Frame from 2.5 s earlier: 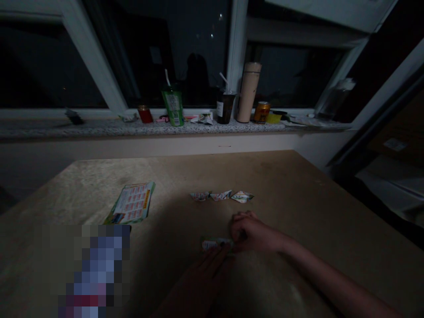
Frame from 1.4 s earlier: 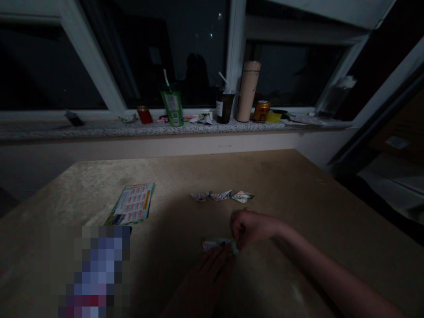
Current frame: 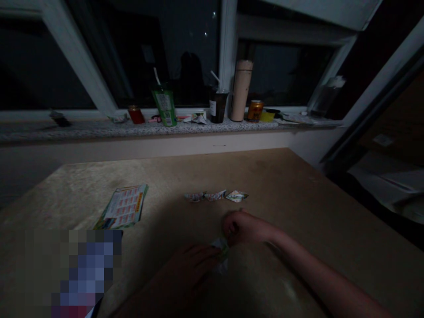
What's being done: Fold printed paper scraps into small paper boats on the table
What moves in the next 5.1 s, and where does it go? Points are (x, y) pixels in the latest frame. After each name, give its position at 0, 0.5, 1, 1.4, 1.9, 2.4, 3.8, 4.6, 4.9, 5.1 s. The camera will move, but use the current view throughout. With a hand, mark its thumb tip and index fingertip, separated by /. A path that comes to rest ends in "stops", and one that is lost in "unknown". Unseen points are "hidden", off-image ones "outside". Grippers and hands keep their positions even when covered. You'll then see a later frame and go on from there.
small folded printed paper: (219, 254) (219, 254) (211, 253) (208, 250) stops
left hand: (208, 275)/(227, 260) (204, 283)/(228, 264) (206, 270)/(218, 248) (206, 265)/(216, 245) (205, 266)/(216, 255) (202, 269)/(213, 256) (198, 270)/(208, 258) (193, 274)/(212, 233) (195, 272)/(217, 240) (197, 267)/(216, 241)
right hand: (231, 245)/(230, 241) (226, 238)/(226, 238) (217, 264)/(216, 252) (209, 271)/(208, 265) (209, 276)/(209, 265) (208, 270)/(208, 259) (211, 268)/(209, 262) (206, 273)/(204, 268) (207, 280)/(206, 278) (203, 282)/(207, 279)

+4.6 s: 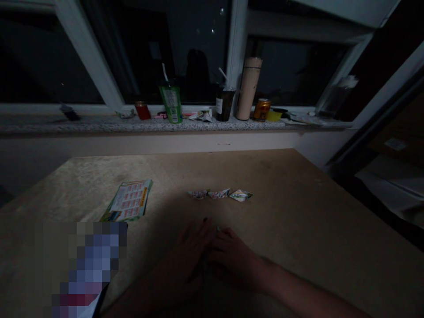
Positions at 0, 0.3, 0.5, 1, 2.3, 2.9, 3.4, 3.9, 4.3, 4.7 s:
small folded printed paper: (209, 247) (209, 248) (209, 248) (213, 249) (214, 243) (212, 241) (208, 244) (205, 240) (205, 243) (207, 239)
left hand: (195, 269)/(215, 231) (197, 267)/(219, 238) (199, 263)/(219, 239) (201, 268)/(214, 241) (205, 258)/(217, 247) (206, 241)/(215, 236) (202, 240)/(214, 230) (211, 280)/(211, 248) (223, 308)/(214, 257) (219, 301)/(210, 252)
right hand: (208, 269)/(206, 264) (208, 276)/(208, 274) (205, 278)/(209, 275) (216, 284)/(216, 275) (227, 250)/(224, 248) (219, 249)/(218, 246) (215, 243)/(211, 241) (212, 241)/(212, 244) (212, 243)/(213, 244) (211, 242)/(214, 238)

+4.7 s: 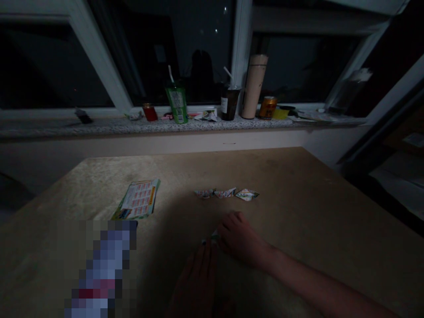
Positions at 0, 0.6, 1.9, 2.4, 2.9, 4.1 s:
left hand: (227, 299)/(217, 251) (233, 306)/(223, 249) (232, 307)/(228, 247) (214, 306)/(222, 249) (202, 300)/(214, 253) (214, 242)/(220, 224)
right hand: (218, 241)/(220, 236) (235, 250)/(224, 242) (254, 261)/(232, 249) (250, 259)/(233, 250) (250, 257)/(232, 248) (233, 243)/(225, 233)

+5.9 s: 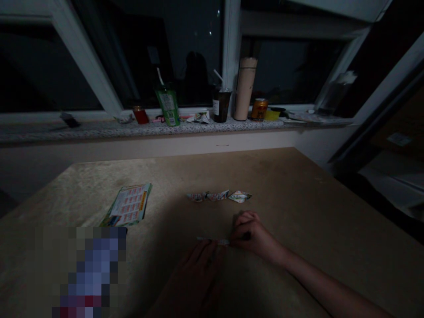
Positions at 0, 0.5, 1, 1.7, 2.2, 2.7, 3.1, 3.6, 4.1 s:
small folded printed paper: (214, 243) (213, 242) (213, 241) (213, 242) (213, 241) (213, 242) (213, 242) (215, 250) (213, 253)
left hand: (213, 278)/(227, 251) (219, 297)/(232, 251) (222, 297)/(231, 249) (223, 295)/(231, 249) (226, 298)/(233, 248) (228, 302)/(234, 248) (227, 301)/(233, 250) (202, 261)/(214, 244) (200, 258)/(213, 249)
right hand: (229, 245)/(232, 244) (225, 241)/(231, 242) (227, 242)/(231, 240) (233, 243)/(232, 236) (234, 241)/(232, 235) (231, 244)/(232, 236) (233, 243)/(232, 236) (233, 242)/(233, 235) (219, 258)/(215, 255)

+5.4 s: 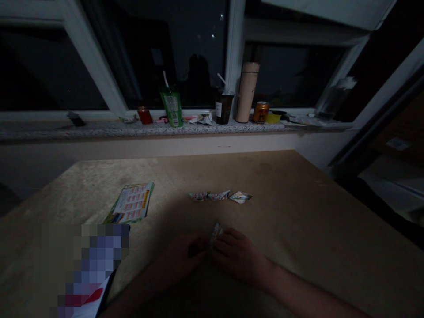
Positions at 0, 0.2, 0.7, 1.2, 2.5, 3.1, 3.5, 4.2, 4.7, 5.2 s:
small folded printed paper: (215, 237) (216, 237) (213, 241) (213, 242) (209, 248) (216, 243) (216, 241) stops
left hand: (207, 254)/(211, 252) (205, 257)/(211, 257) (201, 260)/(209, 255) (204, 256)/(209, 247) (199, 257)/(207, 249) (199, 259)/(207, 246) (198, 257)/(208, 234) (202, 254)/(211, 228) (204, 252)/(212, 231) (209, 256)/(216, 233)
right hand: (214, 256)/(211, 257) (212, 257)/(211, 257) (211, 254)/(212, 254) (211, 251)/(209, 249) (211, 255)/(209, 250) (222, 233)/(221, 230) (217, 252)/(213, 231) (215, 259)/(209, 227) (218, 250)/(210, 232) (217, 243)/(217, 225)

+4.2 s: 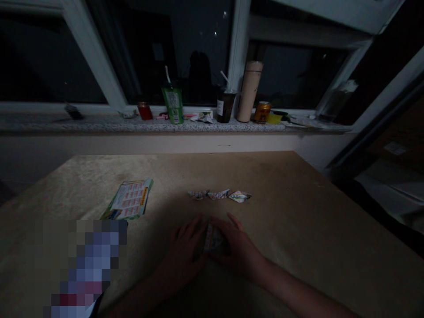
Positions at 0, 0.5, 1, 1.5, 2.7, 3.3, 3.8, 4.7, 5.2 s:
small folded printed paper: (213, 238) (212, 237) (213, 237) (215, 236) (211, 244) (212, 250) (213, 245) stops
left hand: (200, 252)/(210, 226) (202, 250)/(211, 229) (207, 254)/(214, 232) (209, 253)/(215, 234) (207, 243)/(213, 228) (203, 249)/(219, 239) (205, 252)/(219, 243) (210, 256)/(213, 235) (209, 255)/(212, 234)
right hand: (213, 257)/(208, 225) (216, 249)/(208, 231) (215, 241)/(215, 224) (214, 245)/(215, 230) (215, 247)/(206, 232) (221, 246)/(210, 241) (218, 255)/(218, 249) (211, 262)/(216, 246) (207, 263)/(219, 260)

